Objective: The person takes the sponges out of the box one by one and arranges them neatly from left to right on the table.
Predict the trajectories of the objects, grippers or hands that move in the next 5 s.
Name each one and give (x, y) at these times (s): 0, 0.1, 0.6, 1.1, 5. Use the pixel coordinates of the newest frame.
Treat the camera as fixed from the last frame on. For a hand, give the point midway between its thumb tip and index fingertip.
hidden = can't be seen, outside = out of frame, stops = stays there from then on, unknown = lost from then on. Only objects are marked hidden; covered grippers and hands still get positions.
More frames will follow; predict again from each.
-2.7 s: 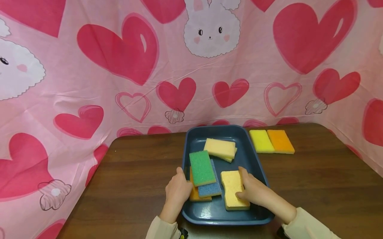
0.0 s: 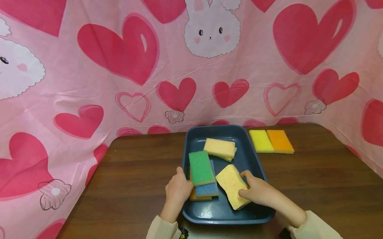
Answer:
thick pale yellow wavy-edged sponge: (233, 187) (234, 187) (239, 179) (246, 169) hidden
right hand: (241, 186) (242, 185) (250, 180) (258, 172) unknown

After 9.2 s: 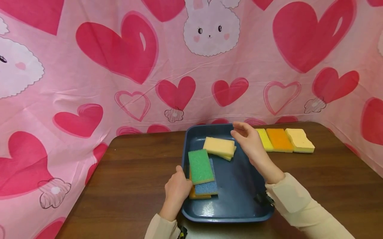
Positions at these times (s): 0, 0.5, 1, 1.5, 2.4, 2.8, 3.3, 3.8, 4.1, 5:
right hand: (234, 128) (215, 144) (209, 156) (207, 165) (212, 173) (210, 173) (209, 173) (208, 172) (205, 167) (207, 165)

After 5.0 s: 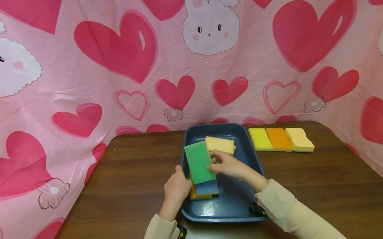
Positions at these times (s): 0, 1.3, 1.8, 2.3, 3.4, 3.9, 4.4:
green sponge: (200, 163) (214, 144) (222, 139) (235, 138) (266, 137) (276, 142) (276, 149)
right hand: (207, 165) (222, 147) (231, 141) (244, 138) (278, 139) (290, 145) (289, 152)

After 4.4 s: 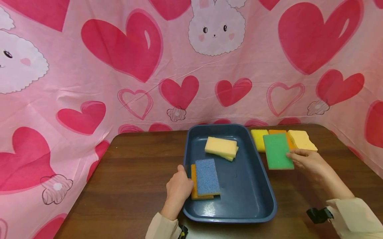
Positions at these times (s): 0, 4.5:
green sponge: (279, 151) (273, 166)
right hand: (293, 154) (286, 164)

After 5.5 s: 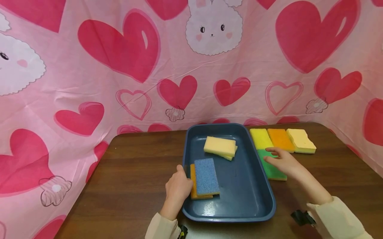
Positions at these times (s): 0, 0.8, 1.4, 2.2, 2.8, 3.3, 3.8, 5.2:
right hand: (268, 154) (232, 171) (219, 179) (216, 179) (215, 180) (214, 180) (213, 180) (217, 175)

